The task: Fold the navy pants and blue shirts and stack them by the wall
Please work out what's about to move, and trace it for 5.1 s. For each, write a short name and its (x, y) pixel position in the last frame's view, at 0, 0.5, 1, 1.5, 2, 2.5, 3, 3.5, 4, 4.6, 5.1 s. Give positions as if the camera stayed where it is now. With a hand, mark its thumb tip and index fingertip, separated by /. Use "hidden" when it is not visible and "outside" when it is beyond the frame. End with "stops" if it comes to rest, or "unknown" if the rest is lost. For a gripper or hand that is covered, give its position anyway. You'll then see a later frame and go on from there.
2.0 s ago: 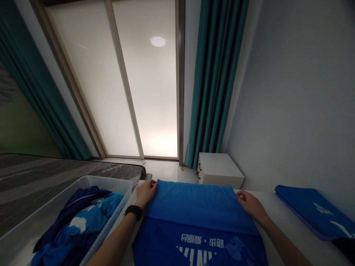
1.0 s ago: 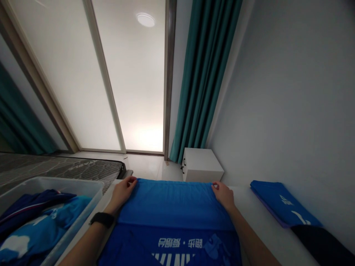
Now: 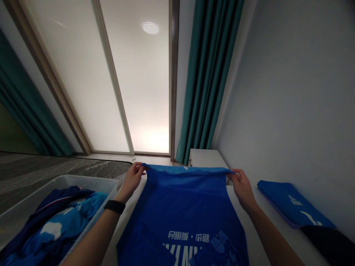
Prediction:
blue marathon T-shirt: (184, 225) (184, 237) (184, 237) (185, 237) (185, 238) (185, 239) (185, 240) (184, 241) stops
left hand: (147, 165)/(145, 167) (141, 192)/(140, 195) (137, 200)/(140, 203) (141, 211)/(141, 208) (138, 213)/(140, 210) (135, 209)/(138, 211) (132, 211)/(133, 215) (135, 203)/(133, 210) (141, 206)/(135, 209) (138, 203)/(136, 208) (138, 204)/(135, 210)
right hand: (230, 173)/(230, 172) (237, 207)/(235, 205) (234, 213)/(235, 219) (233, 221)/(231, 217) (234, 217)/(233, 219) (235, 220)/(233, 221) (239, 226)/(238, 227) (240, 216)/(242, 223) (236, 216)/(239, 224) (238, 215)/(242, 223) (239, 216)/(242, 224)

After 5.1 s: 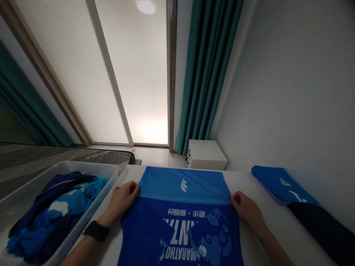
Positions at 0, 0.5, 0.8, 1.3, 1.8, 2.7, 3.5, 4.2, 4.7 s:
left hand: (138, 187)/(136, 192) (138, 187)/(136, 192) (138, 187)/(135, 192) (138, 187)/(139, 183) (182, 188)/(184, 177) (183, 189)/(182, 175) (158, 178)/(156, 168) (184, 185)/(186, 175) (184, 185)/(185, 174)
right hand: (232, 196)/(234, 203) (232, 196)/(235, 203) (232, 197)/(235, 204) (231, 196)/(231, 197) (188, 186)/(185, 176) (211, 186)/(214, 175) (211, 188)/(214, 177) (192, 187)/(194, 176) (210, 186)/(213, 175)

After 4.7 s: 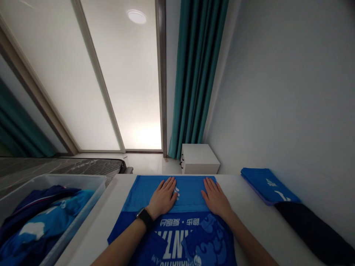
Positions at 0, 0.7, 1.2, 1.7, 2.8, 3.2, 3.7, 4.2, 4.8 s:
blue marathon T-shirt: (173, 224) (173, 224) (173, 224) (173, 224) (176, 216) (175, 221) (174, 245) outside outside
left hand: (176, 193)/(177, 181) (145, 191)/(147, 180) (144, 190)/(145, 180) (141, 188)/(143, 180) (138, 176)/(140, 177) (136, 176)/(137, 177) (128, 188)/(128, 188) (112, 210)/(116, 207) (96, 263)/(104, 256)
right hand: (202, 191)/(205, 180) (203, 193)/(204, 182) (202, 192)/(204, 181) (203, 191)/(204, 180) (215, 177)/(214, 178) (217, 177)/(215, 175) (227, 190)/(224, 189) (241, 207)/(238, 204) (251, 256)/(244, 248)

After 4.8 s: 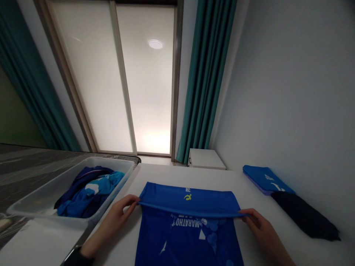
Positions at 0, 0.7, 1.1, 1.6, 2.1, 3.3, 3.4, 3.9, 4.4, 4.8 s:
blue marathon T-shirt: (189, 228) (188, 229) (189, 228) (190, 228) (189, 229) (190, 222) (190, 221) (190, 214) stops
left hand: (138, 204)/(140, 204) (136, 216)/(139, 218) (136, 217)/(137, 219) (136, 216)/(139, 218) (138, 210)/(139, 212) (148, 184)/(146, 189) (148, 183)/(147, 188) (159, 189)/(163, 184) (187, 210)/(189, 194) (178, 203)/(178, 189)
right hand: (242, 216)/(239, 215) (247, 229)/(242, 226) (249, 234)/(243, 230) (246, 233)/(243, 230) (248, 226)/(245, 222) (231, 194)/(227, 190) (231, 195)/(227, 191) (212, 196)/(209, 187) (189, 204)/(188, 192) (195, 202)/(199, 191)

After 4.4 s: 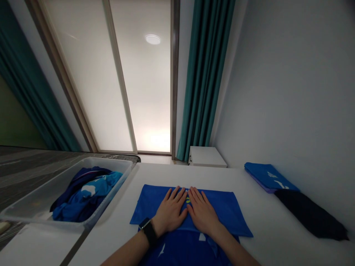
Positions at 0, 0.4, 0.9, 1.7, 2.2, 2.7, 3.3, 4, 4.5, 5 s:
blue marathon T-shirt: (189, 228) (189, 228) (189, 228) (189, 228) (189, 228) (189, 228) (189, 228) (189, 228) (183, 186) (184, 179)
left hand: (186, 210)/(189, 193) (177, 203)/(177, 189) (164, 199)/(164, 185) (163, 186)/(163, 176) (153, 182)/(152, 173) (185, 198)/(185, 184) (159, 187)/(160, 178) (151, 175)/(153, 176) stops
right hand: (188, 204)/(188, 191) (195, 202)/(198, 190) (212, 200)/(217, 189) (207, 188)/(212, 179) (216, 188)/(220, 180) (194, 191)/(198, 181) (201, 190)/(204, 181) (217, 180)/(214, 177) (219, 180)/(218, 181) (221, 180)/(220, 181)

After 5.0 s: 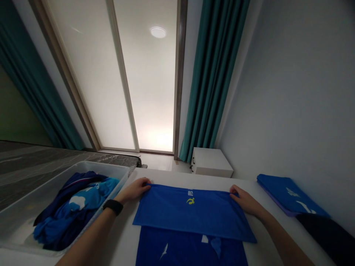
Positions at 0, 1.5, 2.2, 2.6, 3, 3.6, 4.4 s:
blue marathon T-shirt: (192, 229) (194, 242) outside outside (192, 262) outside outside
left hand: (151, 186)/(151, 188) (142, 182)/(143, 181) (113, 256)/(118, 247) outside outside outside outside
right hand: (231, 195)/(229, 196) (250, 196)/(248, 196) outside outside outside outside outside

